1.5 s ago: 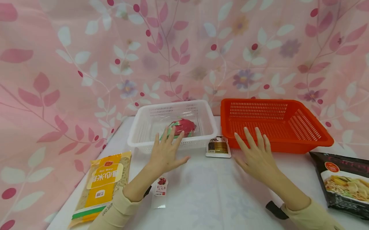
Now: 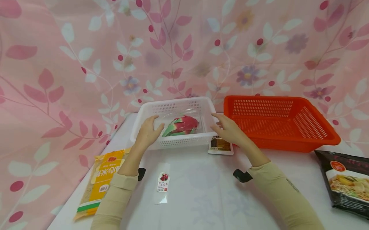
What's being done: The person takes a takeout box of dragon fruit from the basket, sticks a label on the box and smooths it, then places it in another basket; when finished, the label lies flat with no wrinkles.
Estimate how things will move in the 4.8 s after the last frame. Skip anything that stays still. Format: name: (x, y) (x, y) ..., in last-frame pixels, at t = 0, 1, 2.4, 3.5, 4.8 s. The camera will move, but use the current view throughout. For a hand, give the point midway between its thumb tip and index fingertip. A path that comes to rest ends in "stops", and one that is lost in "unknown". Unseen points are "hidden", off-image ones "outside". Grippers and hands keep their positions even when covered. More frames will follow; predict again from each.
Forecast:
clear takeout box of dragon fruit: (180, 124) (180, 124) (179, 123) (178, 123) (179, 116)
right hand: (210, 120) (192, 118) (188, 120) (187, 117) (190, 109)

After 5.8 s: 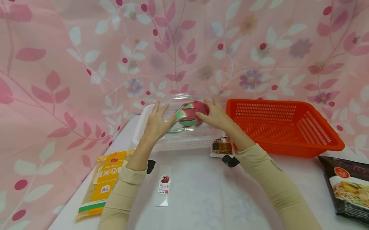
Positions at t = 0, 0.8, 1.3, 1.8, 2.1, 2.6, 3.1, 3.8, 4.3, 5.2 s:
clear takeout box of dragon fruit: (186, 114) (201, 118) (210, 123) (221, 135) (225, 141) (227, 156) (228, 167) (226, 175) stops
left hand: (170, 109) (186, 113) (193, 119) (200, 131) (204, 140) (207, 156) (209, 167) (207, 175) stops
right hand: (199, 105) (217, 111) (226, 117) (239, 130) (244, 138) (247, 155) (247, 165) (243, 174) stops

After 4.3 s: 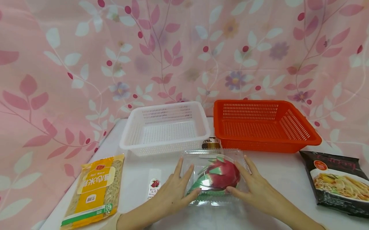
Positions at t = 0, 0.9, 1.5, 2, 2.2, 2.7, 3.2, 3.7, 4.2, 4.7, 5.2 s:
dragon fruit label sticker: (154, 187) (154, 187) (154, 187) (154, 187) (154, 187) (154, 187) (158, 187) (161, 185) (163, 183) (165, 178) (188, 168)
white label backing strip: (155, 181) (155, 181) (155, 181) (155, 181) (155, 181) (155, 181) (155, 192) (158, 188) (157, 191) (160, 186) (184, 174)
left hand: (195, 177) (195, 177) (192, 175) (179, 171) (166, 172) (156, 189) (158, 190) (157, 186) (160, 180) (161, 173) (185, 168)
right hand: (229, 175) (229, 173) (230, 172) (225, 168) (218, 169) (204, 177) (204, 179) (204, 179) (204, 180) (204, 180) (206, 169)

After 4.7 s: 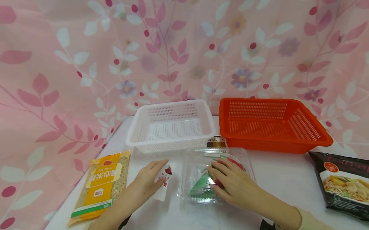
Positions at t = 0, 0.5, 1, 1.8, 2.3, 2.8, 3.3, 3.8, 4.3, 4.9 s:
dragon fruit label sticker: (167, 175) (187, 168) (207, 166) (209, 168) (214, 166) (215, 166) (215, 163) stops
white label backing strip: (163, 183) (185, 171) (206, 167) (205, 162) (201, 162) (191, 164) (166, 160) (168, 179) (158, 180) (159, 172)
left hand: (166, 171) (189, 166) (208, 164) (209, 167) (205, 167) (194, 167) (170, 161) (169, 176) (161, 184) (174, 176)
right hand: (208, 178) (209, 168) (212, 166) (217, 163) (216, 165) (216, 163) (216, 161) stops

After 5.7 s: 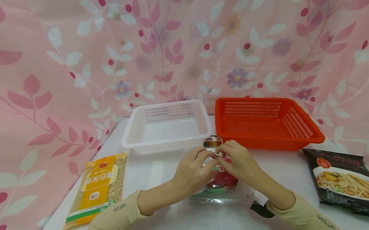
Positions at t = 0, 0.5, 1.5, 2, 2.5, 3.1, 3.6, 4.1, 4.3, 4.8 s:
left hand: (217, 167) (215, 168) (211, 169) (212, 174) (210, 175) (209, 176) (222, 186) (224, 187) stops

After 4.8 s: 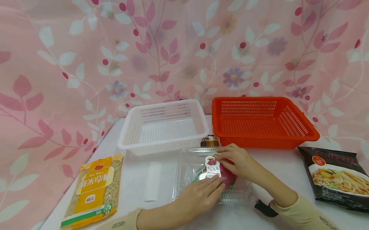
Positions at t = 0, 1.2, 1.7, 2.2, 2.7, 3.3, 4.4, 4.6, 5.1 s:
clear takeout box of dragon fruit: (213, 175) (213, 174) (214, 175) (217, 175) (221, 167) (232, 150) (250, 115) (251, 111) (256, 108)
dragon fruit label sticker: (212, 166) (213, 167) (214, 167) (217, 167) (222, 160) (231, 143) (250, 105) (252, 101) (256, 97)
left hand: (221, 189) (188, 167) (191, 169) (196, 168) (199, 159) (205, 141) (226, 102) (228, 97) (233, 94)
right hand: (217, 162) (229, 161) (230, 162) (234, 162) (242, 159) (255, 143) (272, 105) (272, 99) (275, 93)

